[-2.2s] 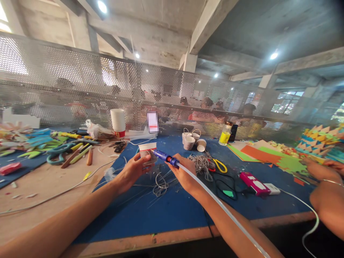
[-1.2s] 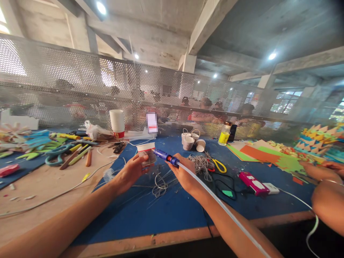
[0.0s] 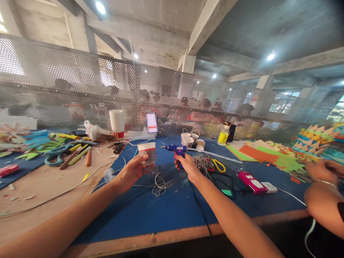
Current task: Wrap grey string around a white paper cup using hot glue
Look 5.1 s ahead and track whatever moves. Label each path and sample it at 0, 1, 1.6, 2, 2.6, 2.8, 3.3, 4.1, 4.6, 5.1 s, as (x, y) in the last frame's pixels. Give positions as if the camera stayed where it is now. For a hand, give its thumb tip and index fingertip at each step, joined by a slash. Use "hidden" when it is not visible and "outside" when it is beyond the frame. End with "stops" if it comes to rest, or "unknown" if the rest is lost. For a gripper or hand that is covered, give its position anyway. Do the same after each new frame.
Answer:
white paper cup wrapped with string: (148, 156) (154, 159) (155, 160) (156, 160) (156, 160) stops
blue hot glue gun: (177, 150) (173, 162) stops
left hand: (148, 155)/(153, 152) (158, 163)/(158, 156) (160, 163)/(159, 156) (160, 164)/(159, 156) (160, 164)/(161, 156) (160, 165)/(161, 156) (160, 165)/(161, 156) stops
right hand: (175, 156)/(175, 158) (157, 168)/(161, 167) (165, 164)/(164, 162) (166, 159)/(167, 161) stops

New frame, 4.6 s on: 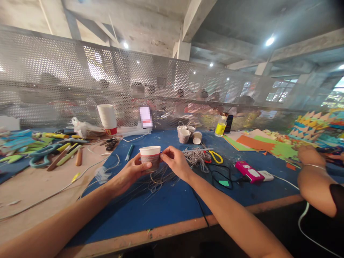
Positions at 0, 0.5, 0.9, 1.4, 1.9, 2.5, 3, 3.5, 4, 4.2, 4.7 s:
left hand: (152, 162)/(157, 152) (153, 163)/(157, 152) (152, 162)/(157, 155) (154, 162)/(156, 155) (153, 161)/(157, 156) (149, 156)/(155, 152) (154, 160)/(157, 154) (156, 159)/(159, 157) (152, 159)/(153, 154) stops
right hand: (160, 155)/(162, 157) (160, 155)/(162, 157) (160, 155)/(162, 156) (157, 157)/(161, 159) (157, 156)/(160, 159) (157, 160)/(158, 159) (158, 163)/(155, 161) (156, 166)/(155, 165) (173, 155)/(172, 155) (172, 158)/(175, 159) (167, 160)/(174, 162)

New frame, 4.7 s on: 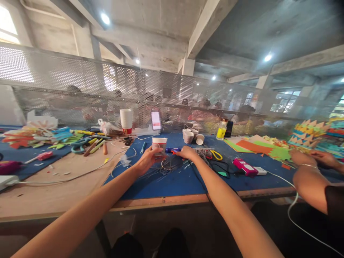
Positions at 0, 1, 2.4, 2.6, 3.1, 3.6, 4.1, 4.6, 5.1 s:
blue hot glue gun: (174, 150) (175, 134) (169, 146) stops
right hand: (175, 154)/(180, 156) (174, 139)/(173, 139) (168, 149)/(172, 150) stops

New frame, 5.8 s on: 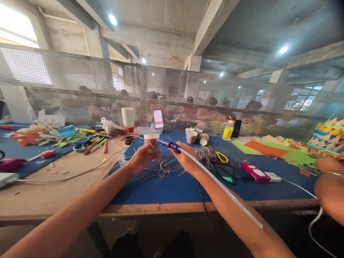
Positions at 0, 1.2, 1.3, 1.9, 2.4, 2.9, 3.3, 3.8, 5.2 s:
blue hot glue gun: (171, 145) (179, 138) (179, 138) (171, 149) (164, 154) stops
left hand: (155, 147)/(156, 144) (153, 146)/(156, 142) (153, 146)/(156, 142) (157, 148)/(160, 144) (161, 150)/(162, 145) (157, 151)/(159, 146) stops
right hand: (170, 149)/(174, 149) (173, 143)/(176, 147) (176, 143)/(177, 147) (172, 152)/(177, 156) (167, 146)/(169, 150) (155, 154)/(159, 152) (153, 154)/(157, 150) (158, 149)/(159, 150) (162, 142)/(164, 146)

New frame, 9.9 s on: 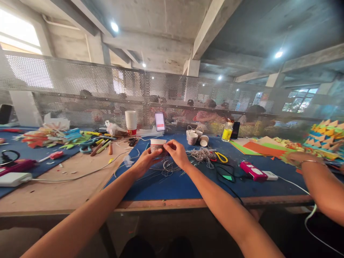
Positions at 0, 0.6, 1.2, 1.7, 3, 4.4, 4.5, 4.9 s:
white paper cup wrapped with string: (158, 148) (158, 148) (154, 146) (151, 145) (152, 146) (149, 145) stops
blue hot glue gun: (168, 153) (168, 153) (168, 153) (168, 153) (180, 133) (165, 150) stops
left hand: (162, 150)/(164, 146) (162, 150)/(165, 147) (160, 148)/(161, 145) (157, 146)/(157, 144) (157, 149)/(158, 145) (156, 149)/(155, 143) stops
right hand: (164, 145)/(166, 148) (165, 145)/(166, 148) (162, 149)/(162, 150) (172, 144)/(170, 144) (178, 139)/(179, 139) (162, 154)/(166, 155) stops

